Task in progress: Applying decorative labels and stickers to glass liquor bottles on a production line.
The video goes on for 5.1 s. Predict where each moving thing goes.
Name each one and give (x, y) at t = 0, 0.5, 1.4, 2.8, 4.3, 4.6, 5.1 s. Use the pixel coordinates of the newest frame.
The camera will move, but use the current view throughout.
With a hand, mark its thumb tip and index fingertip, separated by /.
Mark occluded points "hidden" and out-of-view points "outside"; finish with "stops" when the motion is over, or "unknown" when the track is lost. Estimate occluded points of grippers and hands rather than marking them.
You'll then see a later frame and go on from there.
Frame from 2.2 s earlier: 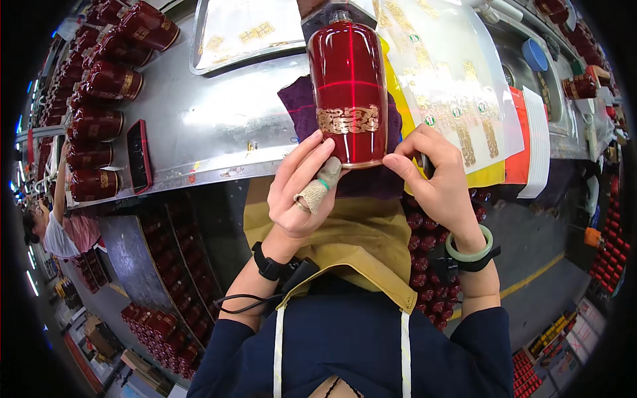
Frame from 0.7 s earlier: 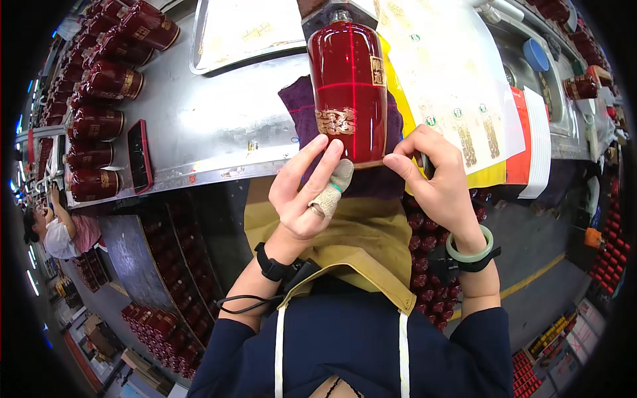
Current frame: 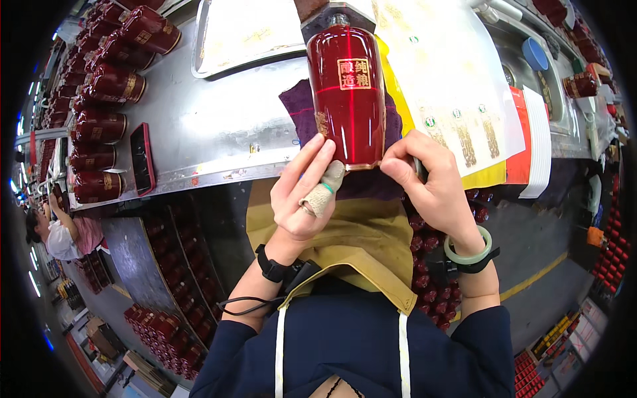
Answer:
small dark squeegee: (419, 168) (420, 167) (417, 168) (403, 167) (377, 184) stops
left hand: (339, 160)/(335, 158) (337, 170)/(343, 165) (336, 168)/(339, 154) (340, 167)/(339, 157) (335, 159)/(338, 118) (340, 159)/(318, 113) (341, 158)/(316, 107)
right hand: (380, 166)/(393, 165) (382, 162)/(396, 161) (379, 161)/(393, 162) (366, 156)/(383, 162) (383, 157)/(384, 152) stops

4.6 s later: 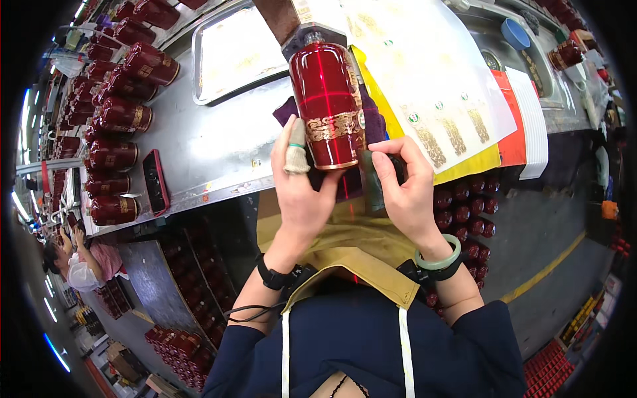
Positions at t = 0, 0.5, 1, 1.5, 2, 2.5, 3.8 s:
small dark squeegee: (372, 180) (371, 179) (369, 178) (371, 178) (380, 172) (391, 150) (333, 157)
right hand: (376, 155)/(376, 151) (373, 155)/(373, 152) (374, 154)/(373, 150) (375, 152)/(376, 148) (386, 152)/(387, 149) (396, 128)/(396, 125) (357, 176)/(341, 167)

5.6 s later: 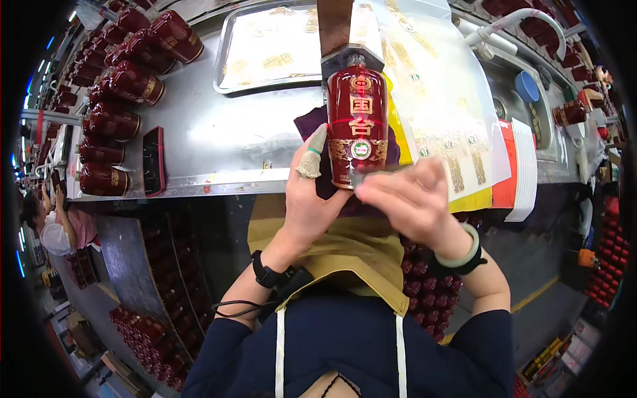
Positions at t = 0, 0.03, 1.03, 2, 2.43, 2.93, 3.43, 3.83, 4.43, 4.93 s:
red glass bottle with gold band and labels: (357, 123) (358, 123) (355, 126) (354, 126) (359, 127) (184, 106) (160, 66) stops
red glass bottle: hidden hidden hidden hidden hidden outside outside outside outside (152, 38)
small dark squeegee: (364, 179) (365, 183) (354, 197) (429, 152) (407, 201) (414, 205) (406, 205) (393, 185) (430, 177) (401, 181)
left hand: (352, 182)/(325, 129) (352, 182)/(326, 130) (353, 179)/(325, 123) (339, 161)/(308, 104) (368, 104)/(362, 110) (186, 101)/(177, 89) (175, 54)/(152, 71) (235, 29)/(207, 14) outside (246, 44)/(251, 35)
right hand: (383, 201)/(367, 189) (379, 210)/(363, 198) (379, 199)/(366, 194) (412, 170)/(421, 156) (369, 189)/(400, 184) (370, 194)/(403, 192) (377, 187)/(395, 190) (367, 174)/(378, 169) (414, 155)/(419, 155) (372, 173)/(381, 156)

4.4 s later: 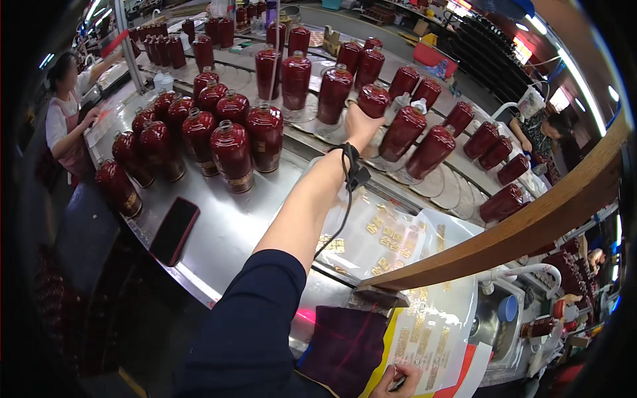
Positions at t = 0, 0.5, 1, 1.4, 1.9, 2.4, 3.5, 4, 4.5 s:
red glass bottle: (371, 109) (326, 325) (379, 378) (380, 369) (376, 354) (375, 349) (365, 339) stops
small dark squeegee: (396, 382) (376, 383) hidden hidden hidden (363, 375) (371, 377) (411, 360) (415, 331)
gold emblem and characters decal: hidden hidden hidden hidden hidden hidden hidden (375, 306) (371, 334)
left hand: (384, 119)/(360, 107) (341, 266)/(341, 239) (358, 326)/(367, 317) (366, 337)/(365, 307) (364, 351)/(365, 323) (372, 350)/(370, 318) (356, 244)/(363, 223) (361, 319)/(389, 307) (362, 339)/(360, 300)
right hand: (392, 364)/(396, 365) (358, 370)/(372, 366) (331, 379)/(395, 352) (337, 373)/(398, 346) (349, 367)/(390, 342) (350, 370)/(385, 345) (340, 378)/(386, 345) (398, 347)/(398, 338) (396, 318)/(401, 304)

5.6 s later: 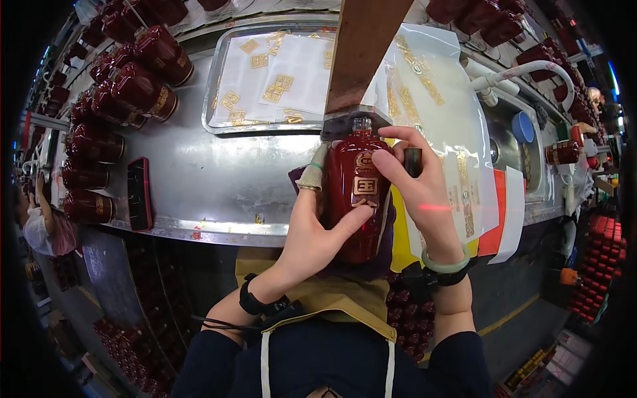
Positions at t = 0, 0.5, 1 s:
small dark squeegee: (412, 161) (409, 192) (410, 192)
left hand: (365, 208)/(333, 148) (359, 184)/(331, 142) (355, 182)/(333, 144)
right hand: (370, 156)/(378, 135) (372, 190)/(391, 146) (373, 191)/(391, 147)

